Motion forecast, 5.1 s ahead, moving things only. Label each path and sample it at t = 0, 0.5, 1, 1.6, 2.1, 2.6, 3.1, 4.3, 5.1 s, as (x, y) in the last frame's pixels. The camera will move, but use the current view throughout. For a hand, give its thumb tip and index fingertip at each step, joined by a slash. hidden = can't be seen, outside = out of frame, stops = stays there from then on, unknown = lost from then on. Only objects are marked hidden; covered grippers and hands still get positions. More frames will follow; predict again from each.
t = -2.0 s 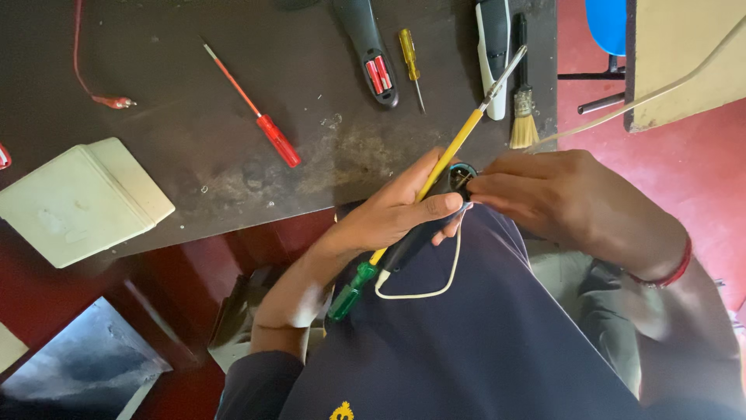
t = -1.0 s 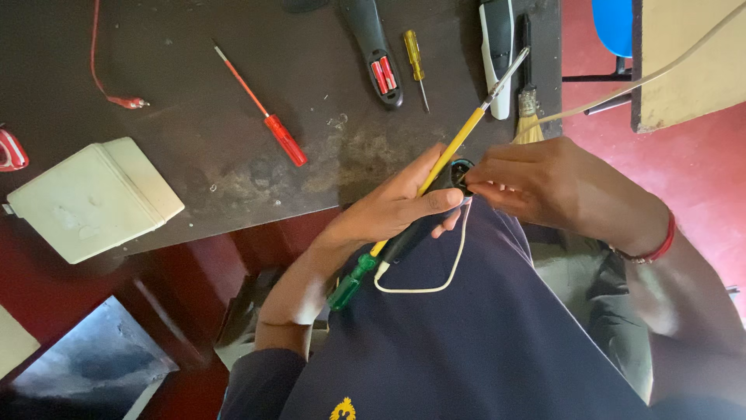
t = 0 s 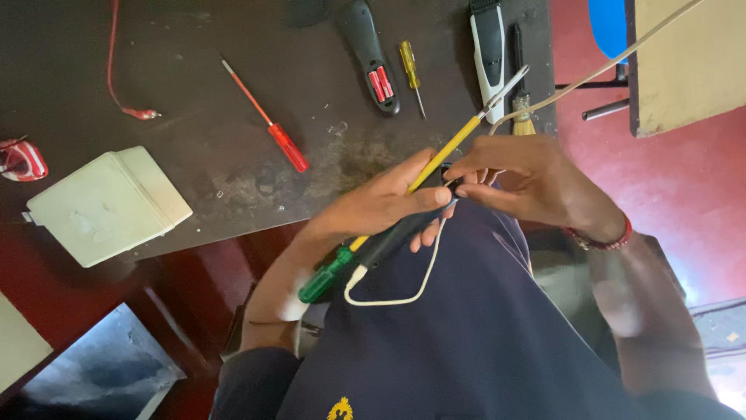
black trimmer body with blue rim: (404, 229) (398, 188) (388, 161) (396, 165) (384, 132) (389, 115) (342, 116) (414, 160) (502, 178)
long yellow screwdriver with green handle: (417, 184) (393, 160) (387, 93) (363, 96) (354, 87) (358, 76) (309, 73) (383, 119) (462, 127)
white charging cable: (434, 254) (415, 226) (439, 153) (460, 131) (458, 114) (475, 115) (447, 115) (512, 140) (565, 143)
left hand: (448, 190)/(454, 183) (428, 145)/(427, 138) (400, 119)/(413, 108) (388, 136)/(406, 101) (366, 93)/(389, 66) (356, 75)/(391, 55) (324, 78)/(354, 69) (406, 130)/(416, 108) (517, 164)/(514, 126)
right hand: (465, 191)/(456, 173) (445, 156)/(435, 143) (503, 126)/(500, 119) (445, 78)/(439, 63) (435, 112)/(422, 88) (450, 98)/(437, 79) (455, 107)/(456, 89) (431, 76)/(433, 69) (561, 106)/(552, 99)

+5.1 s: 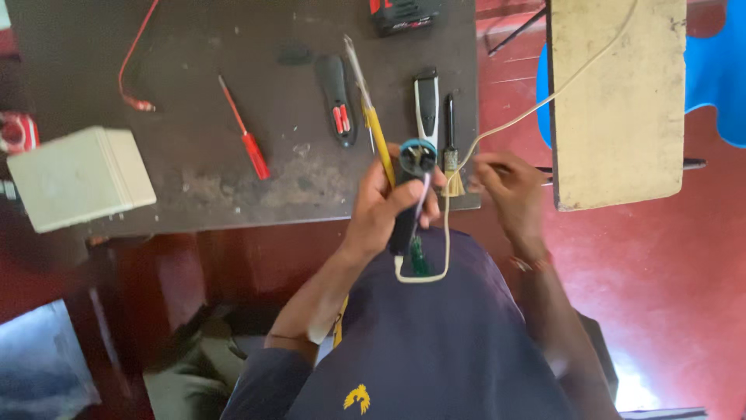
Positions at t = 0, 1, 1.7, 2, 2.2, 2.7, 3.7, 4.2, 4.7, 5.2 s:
black trimmer body with blue rim: (411, 196) (508, 251) (501, 258) (503, 256) (506, 253) (505, 249) (489, 220) (489, 188) (481, 170) (467, 163)
long yellow screwdriver with green handle: (384, 154) (509, 212) (486, 241) (484, 235) (488, 232) (489, 230) (483, 193) (480, 153) (460, 162) (479, 160)
white charging cable: (455, 175) (493, 155) (494, 138) (497, 151) (496, 148) (493, 149) (486, 140) (554, 114) (551, 128) (543, 109)
left hand: (419, 184)/(423, 161) (520, 269)/(531, 239) (509, 283)/(529, 243) (511, 282)/(529, 245) (515, 279)/(534, 246) (518, 278)/(532, 240) (509, 240)/(518, 207) (511, 185)/(513, 162) (495, 159)/(505, 131) (468, 141)/(506, 112)
right hand: (481, 165)/(476, 160) (540, 269)/(551, 260) (540, 275)/(547, 264) (536, 277)/(539, 267) (540, 272)/(542, 260) (538, 268)/(542, 260) (585, 239)/(585, 229) (450, 257)/(459, 242) (460, 261)/(456, 252) (470, 239)/(470, 232)

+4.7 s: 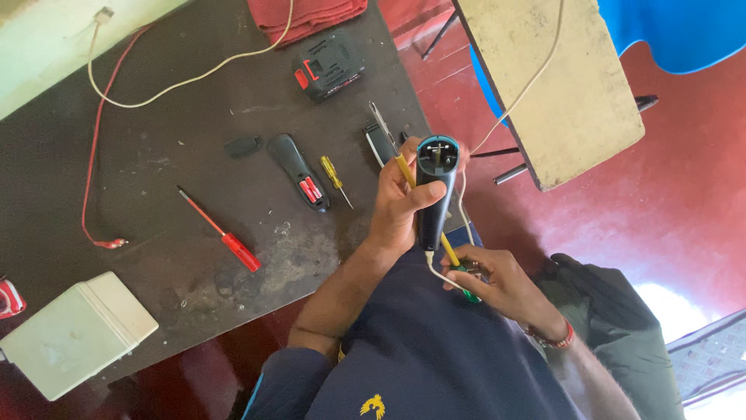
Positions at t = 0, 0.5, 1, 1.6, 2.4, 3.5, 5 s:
black trimmer body with blue rim: (434, 198) (420, 195) (408, 203) (383, 216) (371, 220) stops
long yellow screwdriver with green handle: (415, 189) (433, 177) (549, 141) (569, 266) (569, 310) (554, 303) (572, 291)
white charging cable: (481, 142) (469, 127) (449, 145) (389, 136) (381, 148) (382, 146) (372, 150)
left hand: (441, 188)/(444, 153) (411, 178)/(438, 134) (407, 189)/(425, 137) (383, 224)/(404, 190) (380, 230)/(396, 213) (379, 223)/(403, 211) (377, 222)/(400, 211)
right hand: (449, 276)/(443, 267) (450, 254)/(449, 246) (492, 216)/(491, 204) (616, 342)/(618, 298) (635, 373)/(624, 332) (636, 376)/(619, 337) (656, 355)/(659, 327)

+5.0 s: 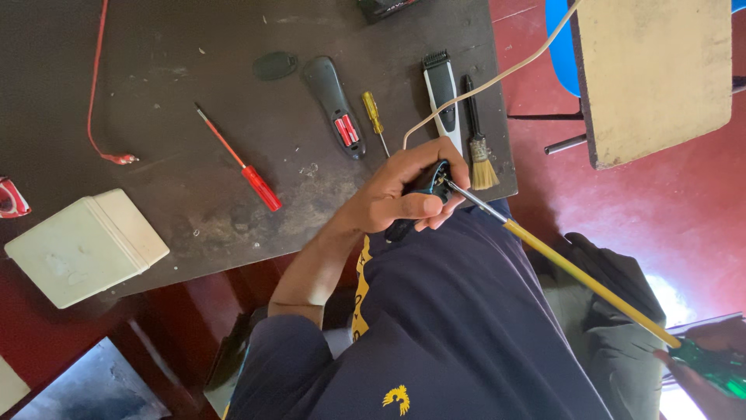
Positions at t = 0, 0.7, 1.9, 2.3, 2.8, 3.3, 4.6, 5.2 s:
black trimmer body with blue rim: (423, 190) (417, 187) (406, 169) (406, 163) (408, 158) (409, 153) (408, 150) (404, 148)
long yellow screwdriver with green handle: (589, 281) (588, 265) (569, 236) (561, 228) (556, 231) (551, 224) (548, 226) (547, 219)
white charging cable: (443, 107) (449, 106) (467, 100) (466, 97) (465, 92) (465, 93) (463, 79) (460, 77)
left hand: (436, 202)/(459, 188) (442, 215)/(462, 180) (430, 184)/(430, 138) (430, 179)/(437, 150) (439, 172)/(447, 155) (435, 170)/(449, 149) (432, 167)/(445, 148) (430, 165)/(440, 148)
right hand: (659, 358)/(671, 332) (655, 343)/(675, 331) (649, 311)/(656, 296) (647, 297)/(658, 289) (622, 312)/(645, 290) (620, 302)/(643, 286) (608, 301)/(622, 286) (615, 291)/(638, 276)

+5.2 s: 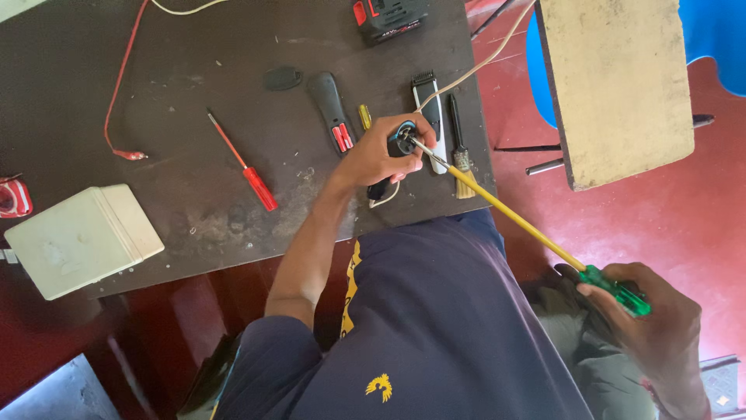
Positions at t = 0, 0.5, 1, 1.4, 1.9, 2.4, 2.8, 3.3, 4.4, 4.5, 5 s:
long yellow screwdriver with green handle: (525, 224) (525, 221) (521, 229) (521, 224) (521, 224) (517, 221) (522, 220) (514, 214) (507, 221) stops
right hand: (586, 288)/(606, 275) (589, 277)/(600, 271) (583, 282)/(589, 277) (584, 284)/(591, 277) (587, 273)/(584, 281) (570, 277)/(575, 272) (592, 270)/(601, 274) (570, 271)/(590, 266) (552, 280)/(572, 265) (557, 273)/(580, 261) (559, 277)/(577, 261)

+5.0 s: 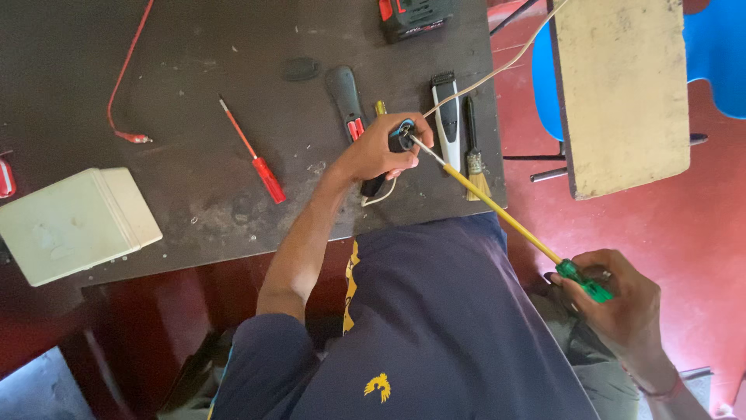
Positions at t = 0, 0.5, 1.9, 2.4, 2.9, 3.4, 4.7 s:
long yellow screwdriver with green handle: (509, 219) (510, 213) (501, 208) (498, 209) (491, 217) (495, 221) (495, 221)
left hand: (414, 163)/(425, 148) (413, 160)/(421, 144) (406, 158)/(411, 142) (406, 158)/(410, 144) stops
right hand: (560, 279)/(577, 264) (563, 272)/(582, 254) (555, 263)/(573, 249) (553, 264)/(569, 249) (547, 274)/(546, 270) (557, 273)/(554, 270) (551, 275)/(563, 262)

